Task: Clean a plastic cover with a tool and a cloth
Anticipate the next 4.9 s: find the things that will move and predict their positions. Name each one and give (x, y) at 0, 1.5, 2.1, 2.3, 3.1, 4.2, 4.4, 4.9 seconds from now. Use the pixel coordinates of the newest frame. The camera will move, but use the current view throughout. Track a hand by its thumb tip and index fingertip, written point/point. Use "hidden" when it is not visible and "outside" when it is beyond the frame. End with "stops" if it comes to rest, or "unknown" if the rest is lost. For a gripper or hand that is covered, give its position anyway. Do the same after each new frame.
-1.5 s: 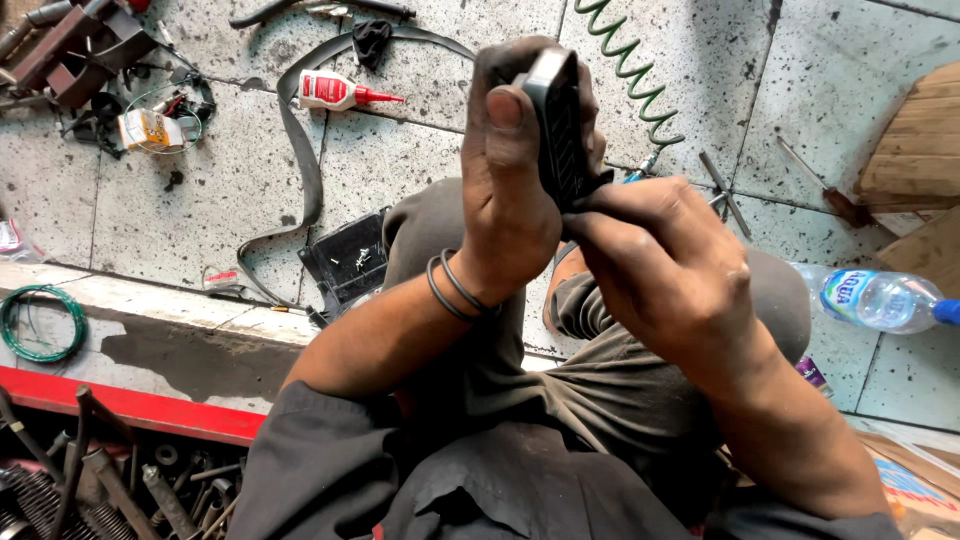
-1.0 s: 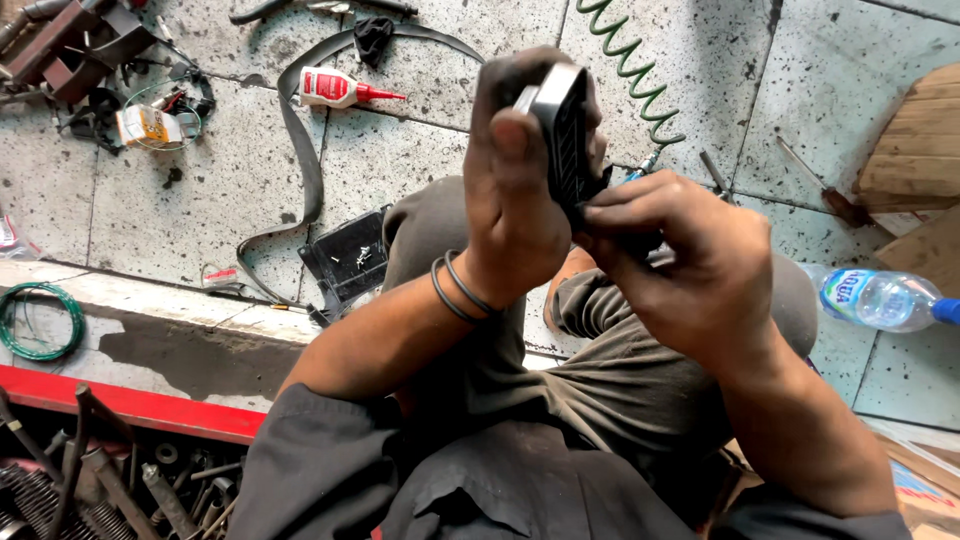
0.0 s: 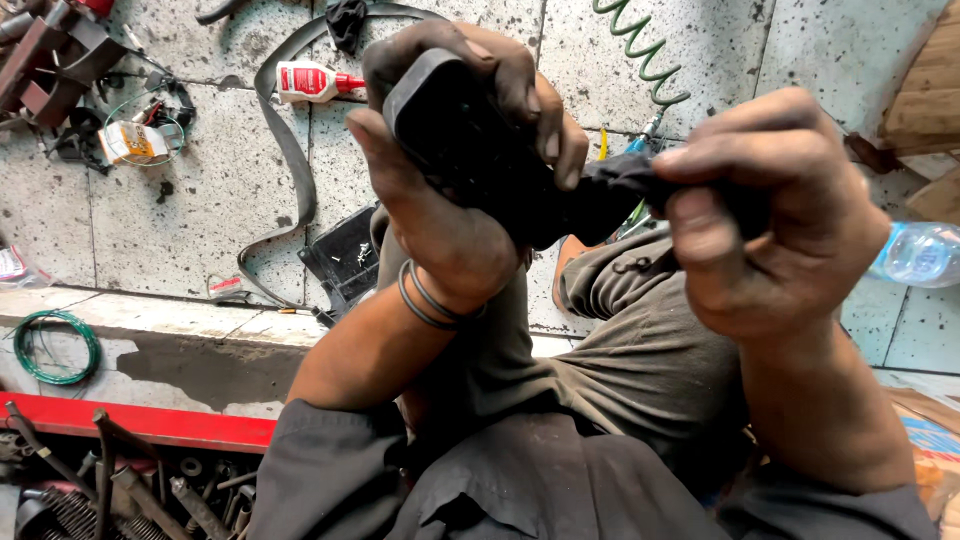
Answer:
black plastic cover: (487, 158) (469, 137) (495, 154) (465, 160) (542, 164) (637, 218) (618, 191) (573, 177)
small black cloth: (660, 192) (710, 186) (602, 214) (725, 178) (681, 207) (718, 189) (666, 240) (765, 229)
left hand: (360, 119)/(463, 58) (301, 74)/(425, 26) (341, 155)/(421, 53) (281, 184)/(372, 19) (428, 42)/outside (643, 127)/(706, 107) (604, 96)/(694, 78) (492, 107)/(606, 42)
right hand: (701, 174)/(698, 155) (711, 151)/(705, 134) (584, 229)/(566, 198) (667, 186)/(664, 138) (672, 210)/(685, 177) (682, 170)/(720, 138) (637, 212)/(654, 184) (773, 247)/(770, 216)

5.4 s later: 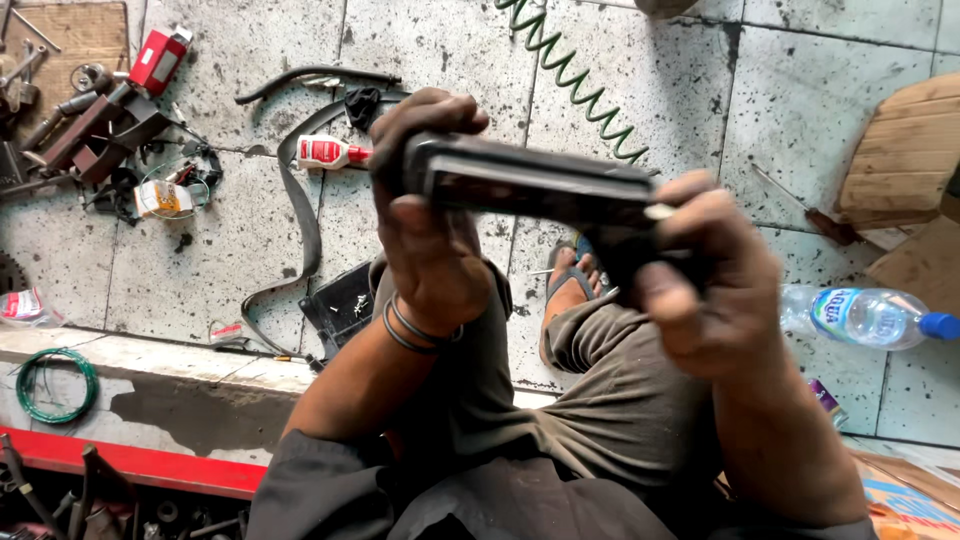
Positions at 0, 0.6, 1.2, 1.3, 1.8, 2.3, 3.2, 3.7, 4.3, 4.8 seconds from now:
black plastic cover: (547, 187) (620, 193) (540, 231) (543, 240) (564, 248) (570, 267) (603, 256) (605, 244) (561, 230) (564, 235)
small black cloth: (682, 270) (742, 249) (679, 213) (637, 247) (609, 231) (604, 203) (672, 250) (672, 266) (619, 284) (619, 276)
left hand: (378, 207)/(429, 131) (471, 234)/(468, 179) (460, 208)/(460, 181) (491, 208)/(488, 177) (556, 214)/(554, 188) (559, 206)/(551, 187) (589, 232)/(584, 199) (605, 236)/(590, 217) (548, 202)/(540, 178) (543, 188)/(540, 174)
right hand: (632, 281)/(637, 258) (725, 247)/(758, 220) (681, 219)/(704, 197) (648, 241)/(680, 217) (605, 249)/(612, 230) (606, 229)/(603, 207) (643, 230)/(680, 224) (643, 238)/(662, 240) (588, 288)/(598, 274) (574, 256)/(594, 247)

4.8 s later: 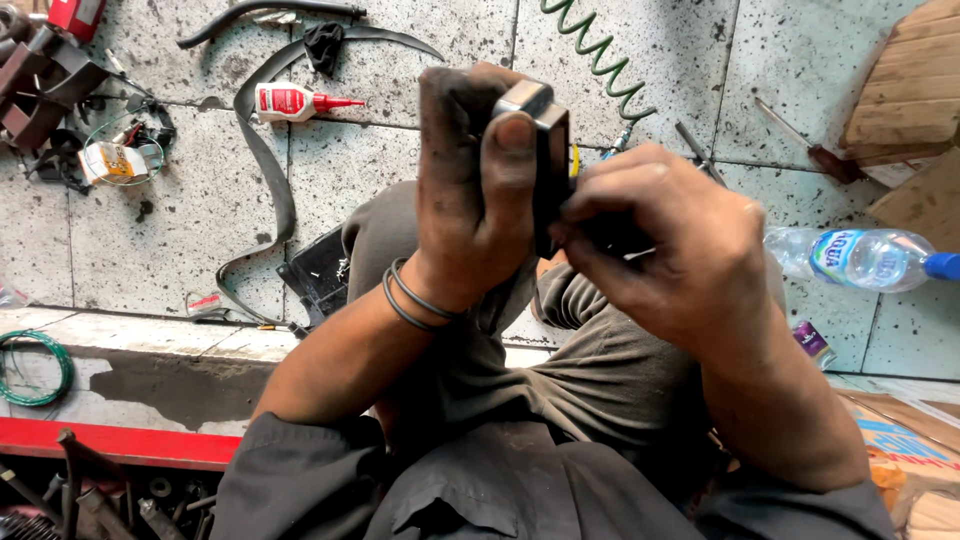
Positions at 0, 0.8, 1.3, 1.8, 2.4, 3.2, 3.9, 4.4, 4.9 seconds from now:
black plastic cover: (546, 187) (540, 179) (539, 209) (722, 234) (774, 265) (853, 254) outside outside outside
left hand: (517, 129)/(515, 111) (522, 130)/(511, 108) (530, 146)/(516, 94) (567, 232)/(594, 99) (579, 193)/(589, 111) (584, 203)/(594, 126) (582, 204)/(594, 133) (577, 214)/(586, 137) (508, 245)/(537, 187)
right hand: (559, 211)/(582, 199) (545, 229)/(553, 218) (668, 160)/(656, 84) (690, 308)/(588, 247) (763, 342)/(639, 331) (797, 327)/(698, 264) (936, 324)/(943, 192) outside outside

